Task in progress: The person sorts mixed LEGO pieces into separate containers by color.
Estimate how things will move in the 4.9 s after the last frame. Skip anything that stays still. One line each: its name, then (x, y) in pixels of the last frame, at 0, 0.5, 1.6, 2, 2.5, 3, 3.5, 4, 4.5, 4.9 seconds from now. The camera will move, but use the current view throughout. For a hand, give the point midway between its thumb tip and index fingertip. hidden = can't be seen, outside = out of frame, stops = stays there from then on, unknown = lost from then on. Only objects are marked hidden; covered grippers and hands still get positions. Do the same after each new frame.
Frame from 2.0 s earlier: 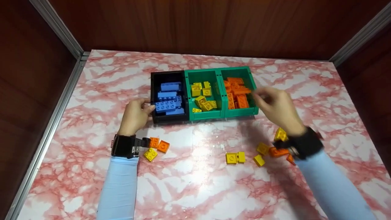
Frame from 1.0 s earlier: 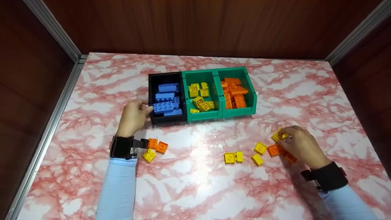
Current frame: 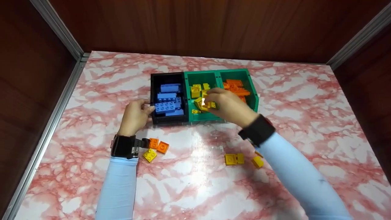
yellow LEGO brick: (206, 101) (198, 95) hidden hidden hidden hidden hidden hidden hidden hidden
yellow square LEGO brick: (230, 159) (230, 159) (230, 159) (231, 161) (232, 162) (231, 136) (215, 100) (210, 98) stops
right hand: (209, 106) (198, 95) (228, 147) (229, 161) (231, 161) (230, 137) (213, 102) (215, 96) (237, 132) (240, 161)

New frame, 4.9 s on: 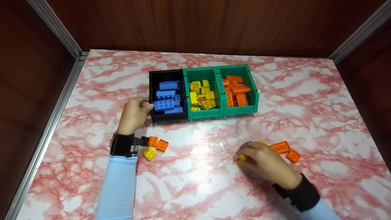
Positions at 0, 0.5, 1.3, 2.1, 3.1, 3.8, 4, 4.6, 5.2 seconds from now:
yellow square LEGO brick: (241, 159) (242, 163) (231, 137) (201, 99) hidden hidden hidden hidden hidden
yellow square LEGO brick: (263, 144) (263, 144) (263, 144) (263, 144) (263, 144) (262, 150) (261, 150) (246, 136) (211, 95)
right hand: (240, 158) (241, 164) (231, 138) (200, 100) (252, 137) (260, 151) (260, 151) (244, 137) (209, 97)

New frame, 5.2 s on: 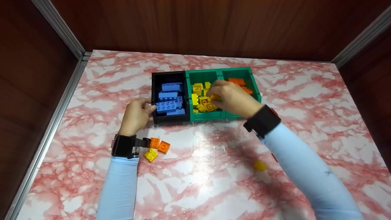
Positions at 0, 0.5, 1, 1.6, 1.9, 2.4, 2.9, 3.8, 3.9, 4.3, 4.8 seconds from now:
yellow square LEGO brick: (214, 97) (208, 85) hidden hidden hidden hidden hidden hidden hidden hidden hidden
long orange LEGO brick: (288, 152) (288, 152) (288, 152) (288, 152) (286, 154) (276, 145) (246, 103) (243, 92) stops
right hand: (211, 99) (212, 87) (255, 93) (280, 143) (278, 152) (271, 141) (245, 104) (269, 117) (277, 123) (292, 151) (292, 160)

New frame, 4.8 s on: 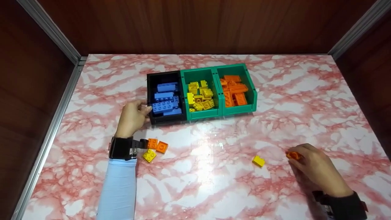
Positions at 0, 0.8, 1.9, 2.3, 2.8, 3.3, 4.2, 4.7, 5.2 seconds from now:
orange square LEGO brick: (293, 155) (279, 115) hidden hidden hidden hidden hidden hidden hidden
orange square LEGO brick: (152, 144) (152, 144) (152, 144) (152, 144) (152, 144) (153, 142) (193, 114) (200, 107) (212, 94)
left hand: (154, 102) (154, 102) (154, 102) (153, 102) (154, 117) (161, 138) (201, 116) (209, 109) (220, 97)
right hand: (291, 154) (277, 115) (253, 75) (253, 85) stops

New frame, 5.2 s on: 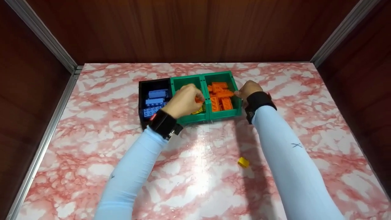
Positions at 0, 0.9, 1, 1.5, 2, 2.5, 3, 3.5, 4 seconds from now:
orange square LEGO brick: (199, 100) (223, 85) stops
orange square LEGO brick: (154, 152) (154, 152) (154, 152) (154, 152) (155, 153) (172, 144) (211, 102) (225, 94) (228, 103)
left hand: (206, 102) (226, 84) (222, 86) (178, 129) (161, 153) (180, 144) (218, 105) (230, 95) (221, 97)

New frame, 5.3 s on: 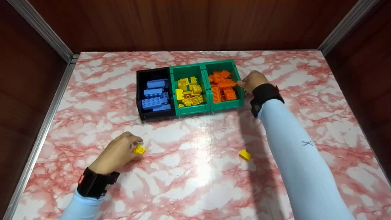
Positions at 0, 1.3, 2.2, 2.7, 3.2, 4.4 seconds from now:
yellow square LEGO brick: (245, 155) (245, 155) (245, 155) (245, 155) (247, 159) (191, 93)
yellow square LEGO brick: (139, 149) (185, 97) (199, 90) hidden hidden hidden
left hand: (147, 147) (193, 98) (206, 93) (243, 145) (247, 158) (196, 94)

